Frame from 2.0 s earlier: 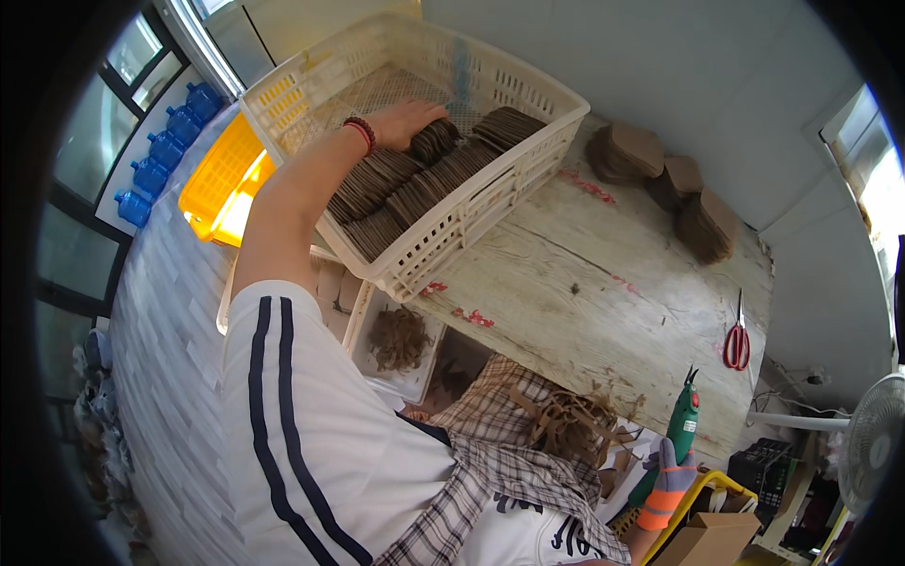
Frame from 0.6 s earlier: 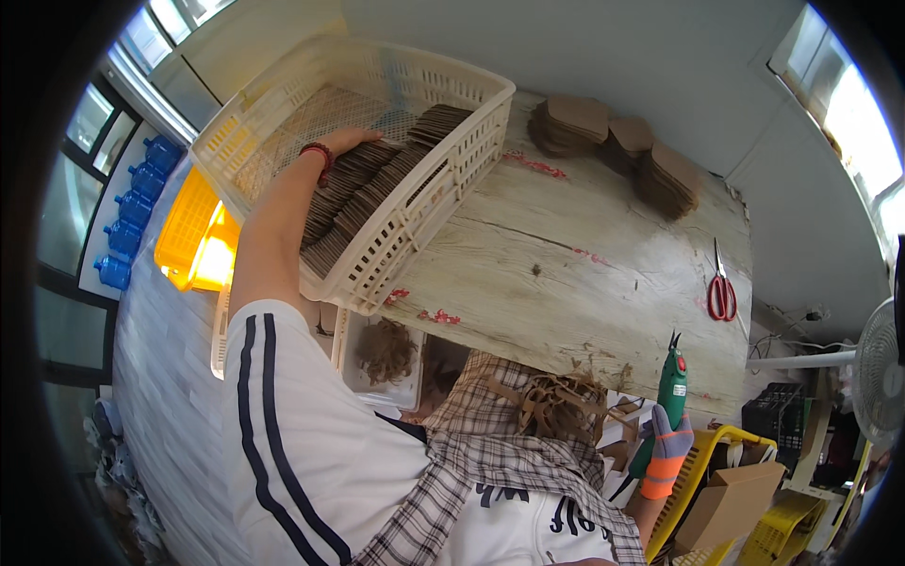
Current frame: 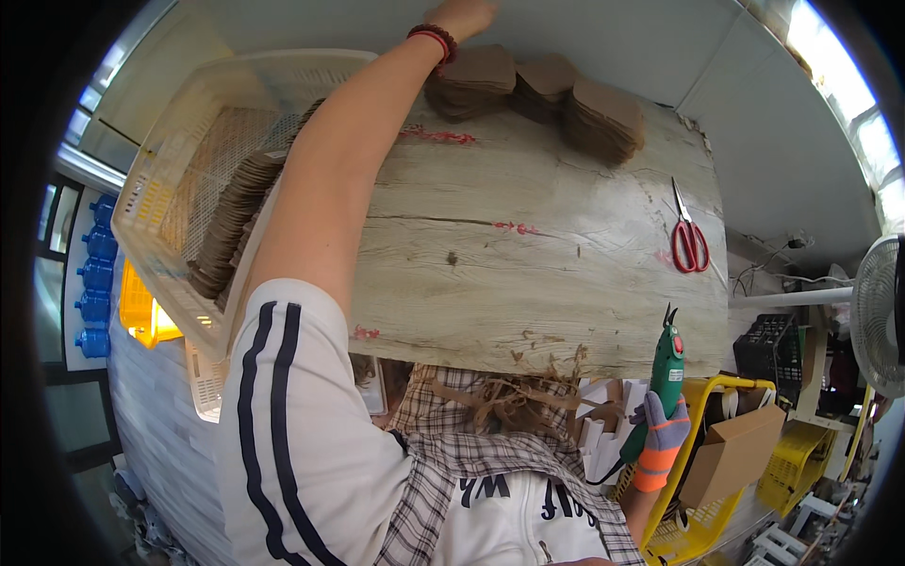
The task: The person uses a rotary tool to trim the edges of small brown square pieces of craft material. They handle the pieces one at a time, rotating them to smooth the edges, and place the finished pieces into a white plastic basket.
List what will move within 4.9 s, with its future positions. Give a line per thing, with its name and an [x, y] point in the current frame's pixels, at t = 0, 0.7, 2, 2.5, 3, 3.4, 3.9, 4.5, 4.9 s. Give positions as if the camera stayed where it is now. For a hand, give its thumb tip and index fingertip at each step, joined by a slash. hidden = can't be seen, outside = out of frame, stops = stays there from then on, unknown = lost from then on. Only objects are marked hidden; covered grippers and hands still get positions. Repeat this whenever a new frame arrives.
green electric trimmer: [666, 374] [640, 383] [617, 407] [617, 412] [635, 411] [645, 424] [614, 446] [600, 441] [583, 443]
stack of untrimmed brown squares: [471, 83] [531, 223] [576, 385] stops
brown square piece: hidden [539, 197] [540, 266] [569, 296] [595, 342] [590, 365] [548, 384] [517, 396] [503, 400]
left hand: [477, 10]/[473, 11] [539, 162]/[509, 176] [539, 282]/[529, 245] [570, 308]/[558, 273] [592, 354]/[588, 320] [573, 373]/[579, 341] [524, 386]/[545, 356] [499, 378]/[500, 363] [486, 368]/[493, 349]
right hand: [649, 395]/[657, 394] [621, 405]/[632, 395] [599, 431]/[609, 413] [599, 442]/[608, 422] [614, 439]/[621, 420] [627, 453]/[635, 436] [599, 476]/[615, 448] [587, 472]/[597, 449] [575, 478]/[587, 453]

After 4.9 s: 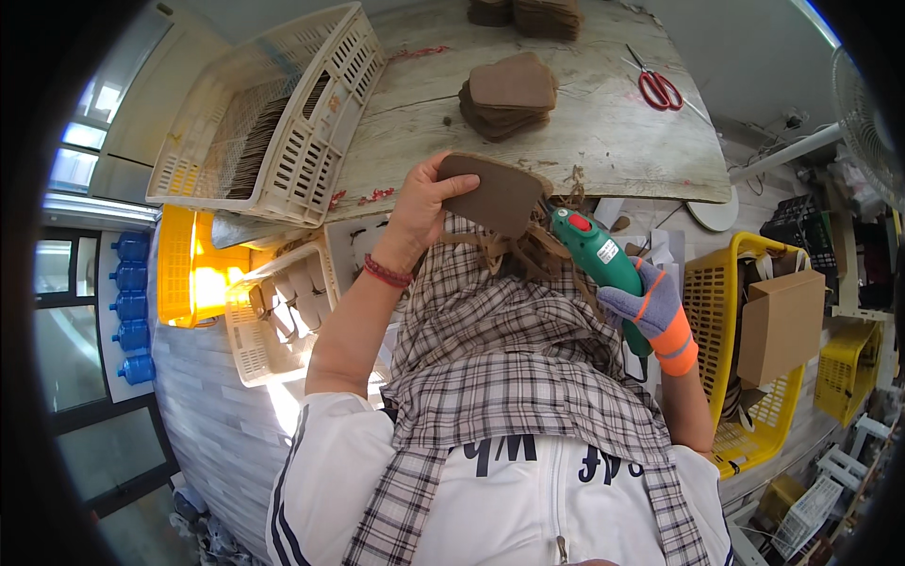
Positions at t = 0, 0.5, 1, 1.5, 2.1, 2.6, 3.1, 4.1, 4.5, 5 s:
green electric trimmer: [598, 255] [603, 257] [592, 263] [559, 235] [598, 240] [607, 236] [612, 204] [631, 194] [628, 238] [609, 229]
brown square piece: [493, 195] [497, 205] [506, 222] [505, 245] [406, 161] stops
brown square piece: [512, 82] [512, 82] [512, 82] [512, 82] [512, 82] [507, 74] [501, 89] [548, 151] [525, 175] [525, 211]
left hand: [475, 178]/[477, 160] [482, 190]/[485, 176] [501, 212]/[508, 199] [496, 222]/[504, 211] [488, 88]/[488, 57] [488, 90]/[474, 74] [508, 108]/[498, 93] [551, 174]/[548, 149] [510, 193]/[521, 157] [511, 223]/[526, 191]
right hand: [600, 294]/[609, 274] [602, 297]/[612, 274] [593, 305]/[607, 277] [567, 277]/[575, 253] [592, 266]/[604, 259] [601, 261]/[611, 253] [599, 231]/[609, 224] [621, 224]/[630, 213] [624, 275]/[635, 253] [604, 267]/[613, 244]

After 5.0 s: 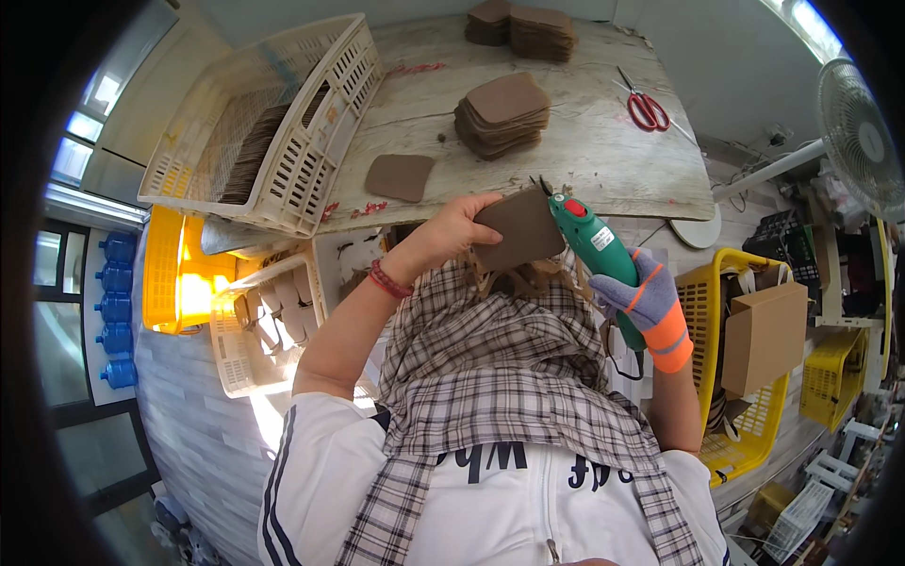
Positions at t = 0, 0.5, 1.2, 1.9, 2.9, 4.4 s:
green electric trimmer: [598, 248] [584, 263] [536, 248] [583, 255] [594, 217] [606, 251]
brown square piece: [518, 229] [481, 214] [475, 251] [392, 176] stops
brown square piece: [508, 98] [508, 98] [508, 98] [511, 99] [503, 107] [524, 214]
left hand: [502, 240]/[518, 210] [471, 201]/[468, 188] [469, 230]/[475, 199] [492, 112]/[477, 85] [507, 128]/[499, 112] [505, 229]/[519, 201]
right hand: [593, 284]/[601, 262] [585, 301]/[594, 279] [541, 282]/[552, 265] [579, 279]/[587, 273] [582, 247]/[594, 238] [598, 286]/[609, 266]

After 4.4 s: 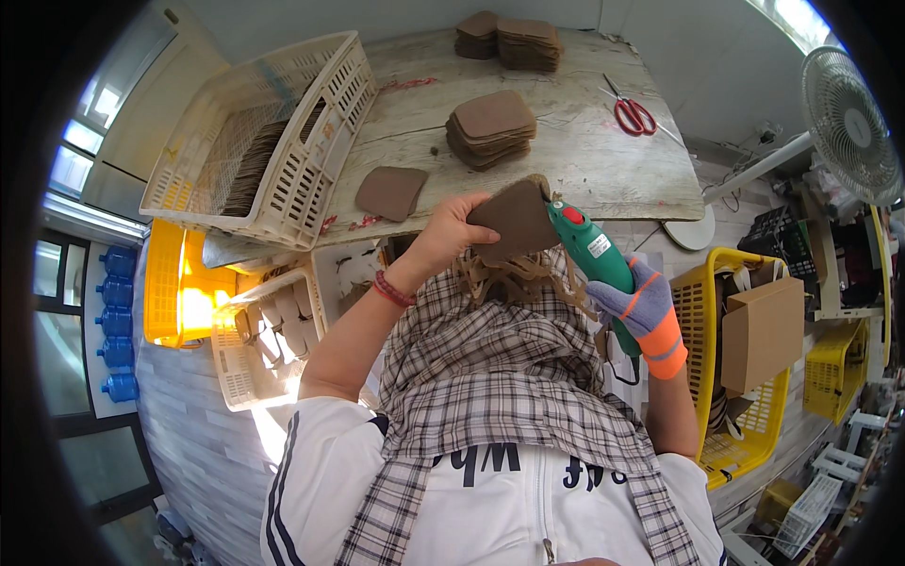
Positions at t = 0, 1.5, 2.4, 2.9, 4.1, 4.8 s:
green electric trimmer: [595, 253] [536, 259] [576, 260] [584, 229] [615, 231] [575, 243]
brown square piece: [512, 219] [470, 261] [382, 188] stops
brown square piece: [493, 113] [493, 113] [498, 113] [479, 94] [520, 174] [489, 226]
left hand: [496, 237]/[509, 209] [477, 249]/[484, 230] [477, 122]/[466, 99] [474, 114]/[466, 106] [509, 194]/[510, 167] [477, 234]/[486, 215]
right hand: [588, 287]/[599, 268] [538, 294]/[550, 275] [570, 284]/[580, 276] [574, 253]/[584, 245] [608, 265]/[617, 249] [571, 279]/[581, 262]

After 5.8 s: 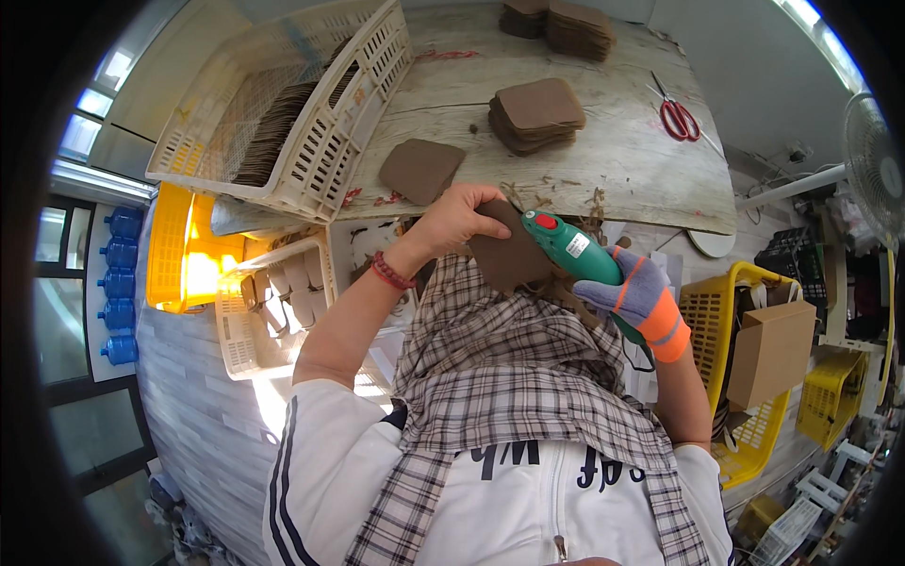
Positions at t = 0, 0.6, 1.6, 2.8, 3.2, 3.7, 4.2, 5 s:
green electric trimmer: [575, 252] [599, 251] [624, 226] [654, 239] [629, 255] [611, 251] [588, 256] [597, 249]
brown square piece: [509, 248] [433, 169] [433, 169] [433, 169] [433, 169] [433, 169] [433, 169] hidden
brown square piece: [540, 103] [540, 103] [531, 97] [567, 175] [546, 205] [510, 208] [505, 225] [425, 171]
left hand: [506, 234]/[511, 218] [462, 115]/[453, 91] [536, 111]/[526, 97] [557, 194]/[557, 162] [527, 220]/[544, 190] [495, 196]/[492, 175] [504, 207]/[502, 193] [432, 118]/[422, 94]
right hand: [576, 290]/[588, 273] [594, 277]/[602, 264] [616, 251]/[622, 247] [645, 269]/[650, 256] [622, 289]/[632, 269] [609, 286]/[614, 269] [586, 293]/[600, 272] [594, 276]/[603, 262]

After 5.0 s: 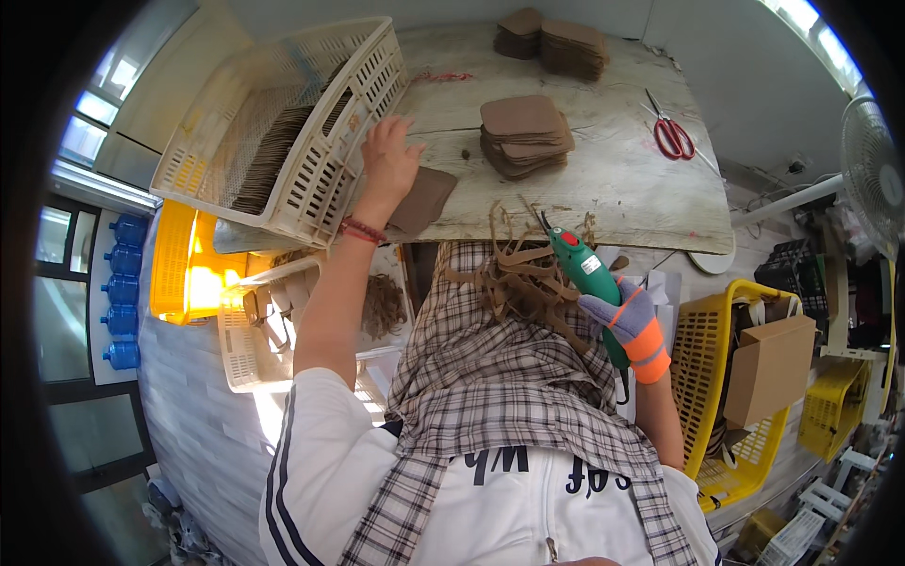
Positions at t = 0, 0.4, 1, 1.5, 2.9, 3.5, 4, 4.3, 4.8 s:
green electric trimmer: [585, 275] [599, 284] [614, 252] [623, 257] [579, 315] [572, 307] [567, 313] [556, 311] [568, 307]
brown square piece: [519, 116] [521, 120] [525, 122] [549, 141] [487, 259] [473, 269] [481, 279] [491, 296] [399, 207]
left hand: [422, 145]/[413, 120] [502, 122]/[491, 96] [520, 137]/[513, 122] [549, 160]/[539, 137] [470, 277]/[481, 243] [457, 262]/[451, 244] [473, 269]/[473, 251] [483, 288]/[488, 260] [385, 203]/[382, 175]
right hand: [581, 302]/[591, 286] [592, 308]/[602, 298] [603, 279]/[611, 272] [609, 285]/[620, 277] [570, 358]/[590, 326] [573, 345]/[582, 324] [569, 350]/[578, 325] [558, 347]/[568, 323] [566, 339]/[576, 319]

